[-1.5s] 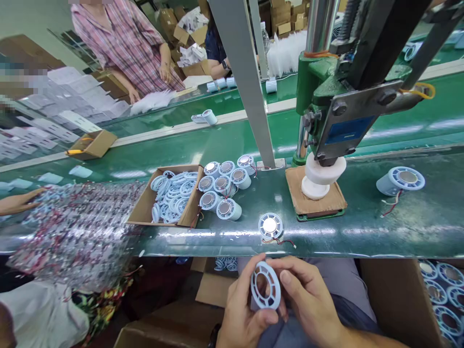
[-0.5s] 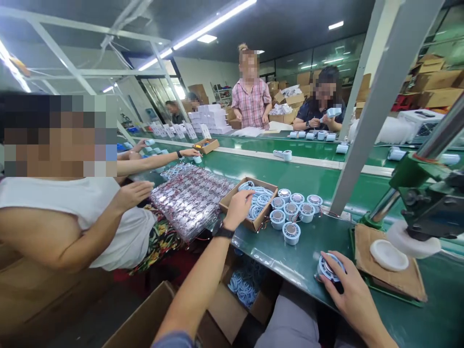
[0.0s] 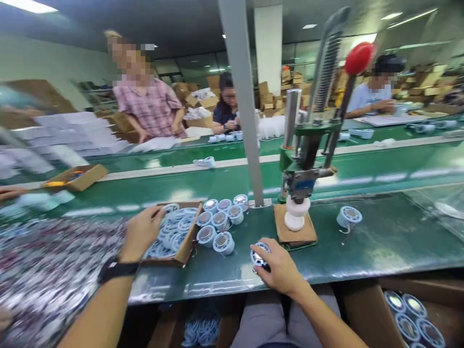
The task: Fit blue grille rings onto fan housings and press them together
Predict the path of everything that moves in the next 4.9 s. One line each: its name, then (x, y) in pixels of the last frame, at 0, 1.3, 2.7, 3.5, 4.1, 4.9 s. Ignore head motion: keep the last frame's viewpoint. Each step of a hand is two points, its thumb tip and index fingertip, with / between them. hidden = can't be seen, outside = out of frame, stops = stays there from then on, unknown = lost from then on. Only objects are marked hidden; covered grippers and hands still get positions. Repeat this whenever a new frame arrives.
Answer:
blue fan housing with wires: (260, 254) (265, 253) (268, 249) stops
blue grille ring: hidden hidden hidden (252, 269) (272, 279) (204, 319)
right hand: (258, 266)/(250, 248) (285, 304)/(275, 279) (266, 257)/(260, 246) (274, 275)/(270, 255) (280, 277)/(270, 264) (285, 253)/(281, 248)

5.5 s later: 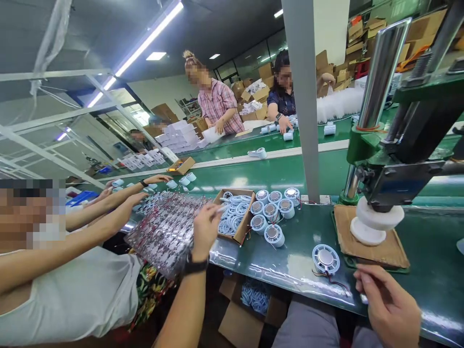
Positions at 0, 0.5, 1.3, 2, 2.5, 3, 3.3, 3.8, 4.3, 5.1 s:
blue grille ring: (220, 210) (313, 296) hidden hidden hidden hidden hidden hidden hidden hidden
blue grille ring: hidden hidden hidden (238, 198) (296, 290) (299, 292) (297, 295) (298, 303) (302, 308) (306, 307)
left hand: (226, 212)/(230, 210) (284, 290)/(293, 273) (270, 295)/(269, 295) (239, 196)/(238, 190) (299, 310)/(297, 291) (308, 324)/(296, 270) (303, 329)/(295, 273) (301, 342)/(296, 280) (304, 346)/(293, 283) (296, 322)/(293, 285)
right hand: (355, 274)/(349, 273) (327, 292)/(312, 282) (339, 287)/(329, 276) (348, 262)/(342, 259) (307, 298)/(299, 272) (309, 296)/(298, 274) (315, 297)/(299, 273) (320, 309)/(300, 279) (317, 325)/(300, 287) (320, 324)/(311, 291)

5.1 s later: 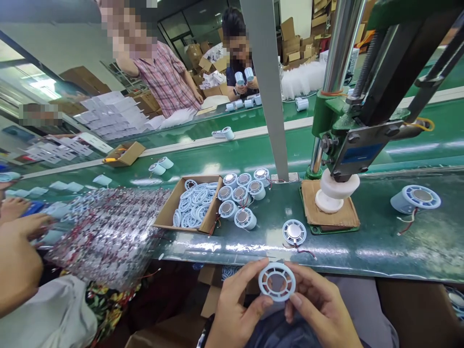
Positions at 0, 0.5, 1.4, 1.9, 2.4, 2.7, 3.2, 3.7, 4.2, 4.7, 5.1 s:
blue grille ring: (277, 281) (278, 276) (280, 281) (283, 285) (286, 288) (286, 290) (262, 304) (282, 306) (289, 311) (286, 301) (286, 295)
left hand: (267, 297)/(265, 263) (268, 285)/(268, 255) (268, 275)/(273, 256) (294, 303)/(284, 261) (278, 287)/(283, 266) (266, 279)/(284, 270) (267, 301)/(266, 284) (299, 330)/(286, 276) (290, 343)/(298, 279) (300, 322)/(292, 277) (300, 310)/(295, 272)
right hand: (290, 294)/(281, 266) (293, 285)/(283, 257) (293, 279)/(282, 263) (292, 302)/(291, 300) (298, 300)/(296, 301) (295, 302)/(293, 303) (260, 305)/(268, 305) (288, 310)/(280, 305) (299, 318)/(292, 312) (302, 321)/(286, 277) (302, 304)/(285, 272)

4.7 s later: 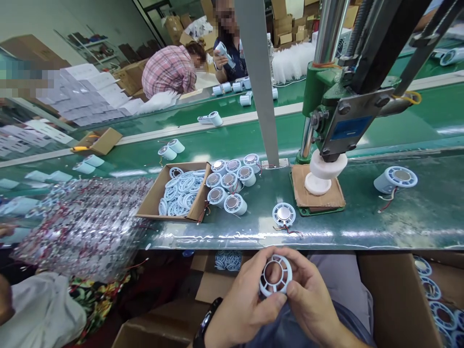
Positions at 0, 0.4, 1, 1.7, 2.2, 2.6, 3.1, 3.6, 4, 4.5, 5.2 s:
blue grille ring: (276, 276) (275, 271) (277, 270) (275, 269) (277, 274) (276, 274) (276, 272) (276, 267) (275, 276) (276, 276) (284, 268)
left hand: (288, 293)/(282, 255) (288, 282)/(284, 250) (281, 280)/(281, 248) (288, 283)/(281, 248) (289, 311)/(283, 251) (277, 301)/(282, 251) (282, 300)/(282, 249) (287, 306)/(279, 243) (289, 302)/(287, 256) (290, 278)/(285, 264) (298, 297)/(286, 245)
right hand: (290, 291)/(276, 254) (290, 276)/(274, 250) (293, 277)/(276, 250) (289, 276)/(276, 249) (291, 285)/(275, 257) (290, 286)/(274, 257) (291, 283)/(278, 253) (287, 282)/(279, 254) (289, 284)/(278, 251) (288, 276)/(277, 255) (293, 263)/(284, 247)

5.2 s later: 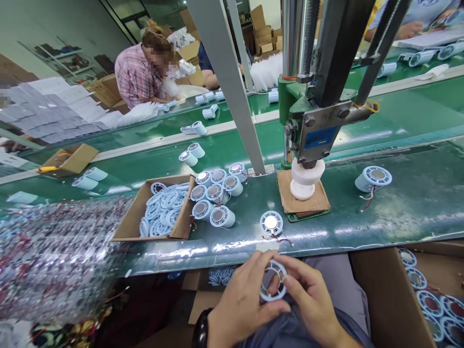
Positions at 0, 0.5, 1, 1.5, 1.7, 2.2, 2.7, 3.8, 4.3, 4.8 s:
blue grille ring: (273, 280) (268, 267) (265, 271) (267, 283) (267, 285) (268, 283) (269, 291) (266, 291) (252, 300) (211, 285)
left hand: (288, 309)/(275, 254) (277, 292)/(268, 245) (279, 290)/(265, 247) (259, 306)/(257, 260) (261, 305)/(260, 262) (259, 302)/(263, 259) (256, 310)/(265, 265) (254, 310)/(263, 266) (247, 296)/(252, 296) (210, 270)/(208, 283)
right hand: (280, 275)/(270, 258) (278, 258)/(270, 247) (275, 267)/(270, 250) (279, 285)/(276, 260) (281, 292)/(281, 264) (286, 289)/(286, 259) (289, 305)/(290, 272) (285, 302)/(285, 270) (261, 293)/(250, 277) unknown

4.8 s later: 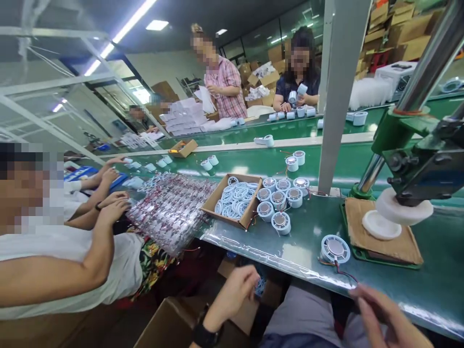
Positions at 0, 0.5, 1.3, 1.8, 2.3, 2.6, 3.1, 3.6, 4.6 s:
blue fan housing with wires: (335, 249) (333, 248) (349, 262) (349, 262) (349, 262) (349, 262) (349, 262) (349, 262) (345, 265)
blue grille ring: hidden hidden (307, 260) (342, 303) (336, 296) (333, 292) (324, 306) (336, 307) (335, 265)
left hand: (258, 269)/(254, 279) (258, 179)/(256, 174) (312, 271)/(301, 239) (331, 325)/(313, 256) (335, 329)/(322, 270) (331, 319)/(319, 266) (304, 299)/(311, 276) (348, 347)/(326, 277) (356, 288)/(330, 249)

